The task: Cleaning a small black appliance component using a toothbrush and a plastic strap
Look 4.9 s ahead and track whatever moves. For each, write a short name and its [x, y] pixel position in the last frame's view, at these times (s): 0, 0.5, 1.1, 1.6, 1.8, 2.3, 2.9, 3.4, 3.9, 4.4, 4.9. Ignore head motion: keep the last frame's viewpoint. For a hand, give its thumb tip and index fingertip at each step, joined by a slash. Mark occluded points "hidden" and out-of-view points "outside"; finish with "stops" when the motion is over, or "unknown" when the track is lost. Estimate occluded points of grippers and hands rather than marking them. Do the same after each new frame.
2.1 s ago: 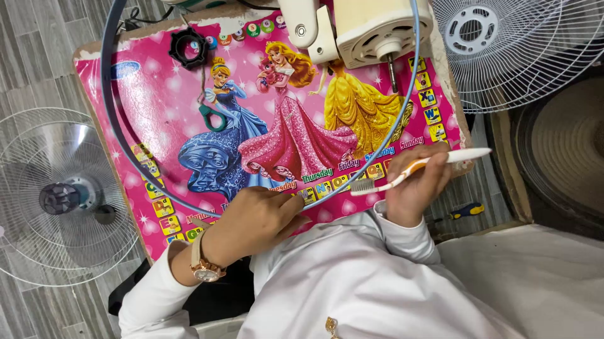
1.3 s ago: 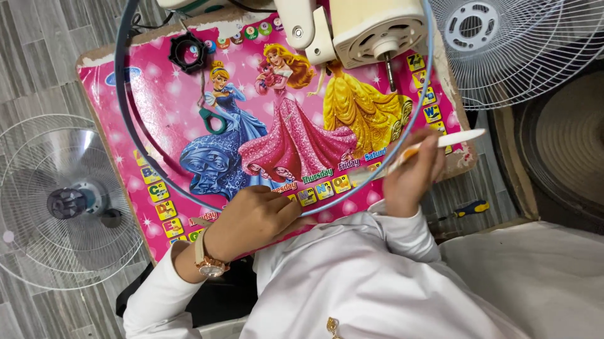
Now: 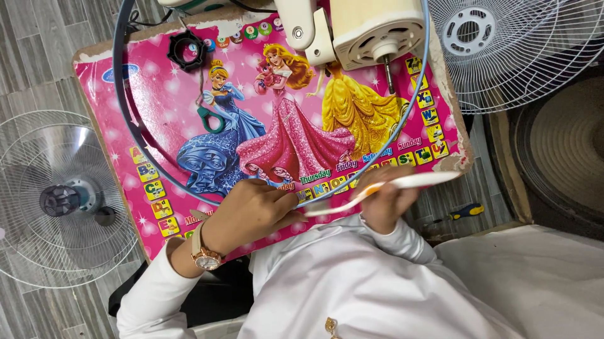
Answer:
white and orange toothbrush: [382, 186] [367, 189] [369, 179] [386, 171] [415, 159] [433, 143] [431, 146] [452, 134] [416, 127] [449, 29] [499, 7]
left hand: [304, 214]/[288, 208] [311, 225]/[285, 213] [306, 221]/[301, 200] [307, 215]/[294, 210] [309, 215]/[294, 211] [307, 218]/[290, 214] [306, 221]/[286, 217] [307, 221]/[285, 220] [306, 223]/[285, 220] [308, 223]/[284, 219] [312, 222]/[287, 217]
right hand: [393, 186]/[382, 184] [370, 187]/[366, 186] [370, 175]/[362, 178] [402, 164]/[383, 166] [431, 156]/[411, 155] [455, 137]/[438, 139] [455, 140]/[436, 141] [481, 132]/[461, 127] [447, 112]/[431, 116] [472, 34]/[468, 39] outside/[504, 7]

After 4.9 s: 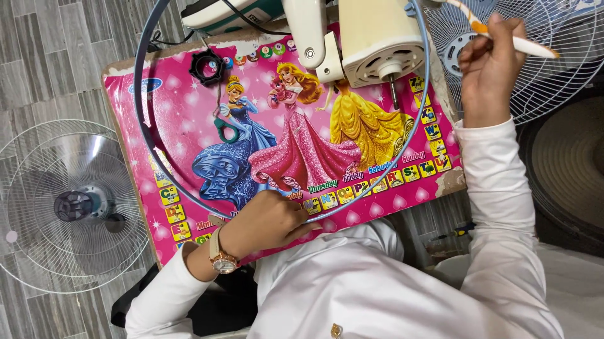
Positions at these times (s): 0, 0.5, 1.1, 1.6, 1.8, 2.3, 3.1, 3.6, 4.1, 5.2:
blue plastic fan guard ring: [328, 215] [327, 212] [327, 204] [299, 219] [299, 226] [238, 224] [235, 221] [242, 216] [254, 215] [252, 236]
white and orange toothbrush: [491, 33] [456, 40] [465, 100] [398, 158] [362, 164] [339, 201] [311, 205] [324, 204] [297, 241] [304, 229]
left hand: [316, 228]/[292, 222] [315, 226]/[292, 222] [291, 204]/[285, 212] [148, 287]/[74, 260] [100, 287]/[110, 261] outside/[128, 331] outside/[146, 326] outside/[141, 327] outside/[128, 326] [133, 314]/[183, 292]
right hand: [490, 18]/[496, 33] [455, 21]/[469, 37] [440, 115]/[459, 94] [375, 163]/[397, 152] [345, 178]/[360, 162] [341, 201]/[327, 192] [300, 210]/[300, 208] [312, 208]/[317, 208] [300, 241]/[298, 234] [306, 233]/[304, 227]

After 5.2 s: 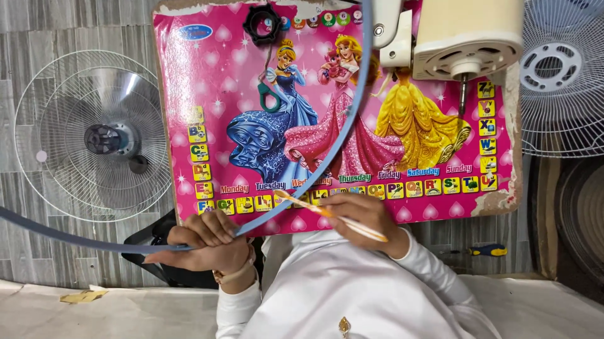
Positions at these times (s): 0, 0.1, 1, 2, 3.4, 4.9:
blue plastic fan guard ring: [278, 210] [285, 204] [295, 202] [289, 210] [293, 206] [286, 217]
white and orange toothbrush: [330, 215] [361, 196] [392, 192] [354, 227] [389, 201] [331, 187]
left hand: [153, 259]/[202, 250] [151, 266]/[201, 252] [157, 280]/[207, 258] [69, 321]/[129, 293] [58, 311]/[117, 284] [38, 297]/[81, 272]
right hand: [332, 219]/[330, 213] [356, 204]/[356, 198] [386, 199]/[389, 202] [356, 226]/[360, 222] [383, 199]/[387, 202] [325, 196]/[318, 185]

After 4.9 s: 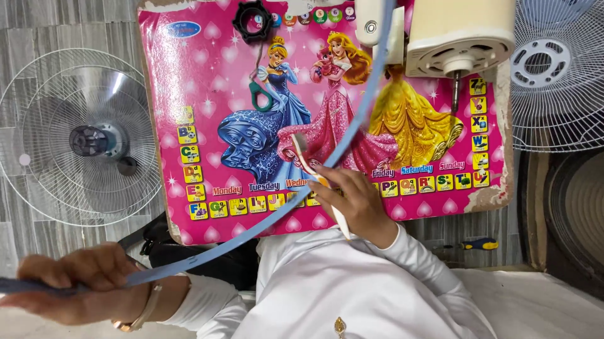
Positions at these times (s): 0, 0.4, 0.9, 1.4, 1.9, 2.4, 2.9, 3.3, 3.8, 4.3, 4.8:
blue plastic fan guard ring: [278, 215] [271, 216] [274, 196] [281, 197] [278, 200] [278, 200] [279, 198] [283, 194] [290, 194] [301, 212] [272, 240]
white and orange toothbrush: [324, 184] [322, 183] [400, 177] [347, 202] [385, 167] [336, 221] [348, 225] [332, 222] [392, 173] [422, 173] [372, 176]
left hand: [16, 306]/[63, 277] [108, 259]/[151, 244] [114, 282]/[173, 264] [134, 297]/[192, 275] [130, 292]/[187, 272] [128, 289]/[185, 270] [124, 288]/[182, 268] [125, 285]/[181, 265] [117, 290]/[176, 268] [72, 268]/[132, 263] [88, 237]/[123, 214]
right hand: [317, 193]/[310, 182] [321, 186]/[308, 180] [393, 171]/[396, 165] [340, 194]/[342, 190] [366, 166]/[371, 171] [328, 213]/[329, 215] [331, 224]/[331, 222] [321, 217]/[324, 216] [378, 169]/[382, 169] [411, 178]/[408, 168] [360, 179]/[358, 174]

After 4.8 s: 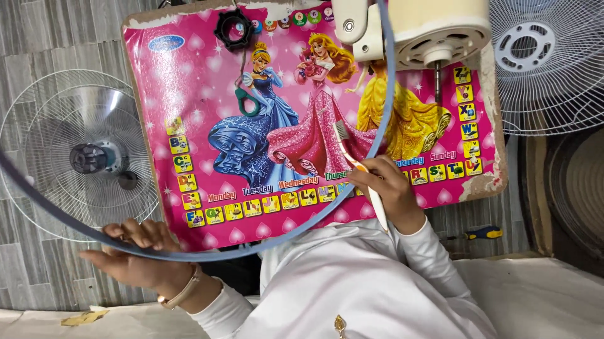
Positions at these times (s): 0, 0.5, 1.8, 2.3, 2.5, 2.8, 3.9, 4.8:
blue plastic fan guard ring: [269, 244] [279, 219] [291, 189] [291, 189] [294, 187] [294, 188] [284, 228] [289, 189]
white and orange toothbrush: [364, 174] [397, 166] [342, 215] [379, 198] [396, 183] [399, 177] [389, 175] [359, 205]
left hand: [89, 253]/[122, 228] [183, 227]/[221, 231] [140, 295]/[186, 271] [137, 291]/[185, 269] [135, 290]/[182, 267] [105, 298]/[151, 275] [121, 230]/[148, 205] [109, 288]/[156, 273]
right hand: [353, 177]/[349, 172] [374, 171]/[379, 163] [338, 210]/[336, 205] [360, 194]/[371, 203] [394, 176]/[393, 181] [385, 177]/[386, 168] [373, 189]/[374, 184] [350, 200]/[357, 199]

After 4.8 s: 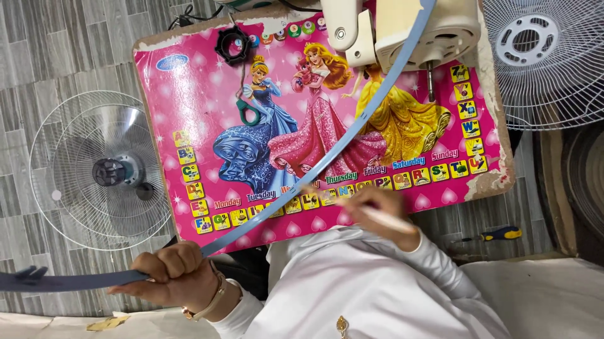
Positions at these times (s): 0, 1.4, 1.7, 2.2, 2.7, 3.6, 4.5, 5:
blue plastic fan guard ring: [288, 195] [289, 198] [308, 204] [304, 238] [295, 238] [288, 209] [287, 214] [293, 208]
white and orange toothbrush: [361, 208] [351, 212] [443, 171] [505, 223] [410, 183] [409, 155] [406, 149] [376, 190]
left hand: [119, 291]/[163, 278] [116, 290]/[160, 272] [104, 283]/[149, 273] [101, 255]/[143, 260] [99, 247]/[139, 247] [106, 296]/[163, 283] [109, 307]/[169, 293] [122, 317]/[177, 294]
right hand: [352, 204]/[358, 202] [345, 206]/[354, 210] [444, 177]/[440, 154] [547, 220]/[489, 219] [398, 163]/[387, 162] [428, 153]/[419, 152] [407, 149]/[409, 153] [378, 178]/[378, 184]

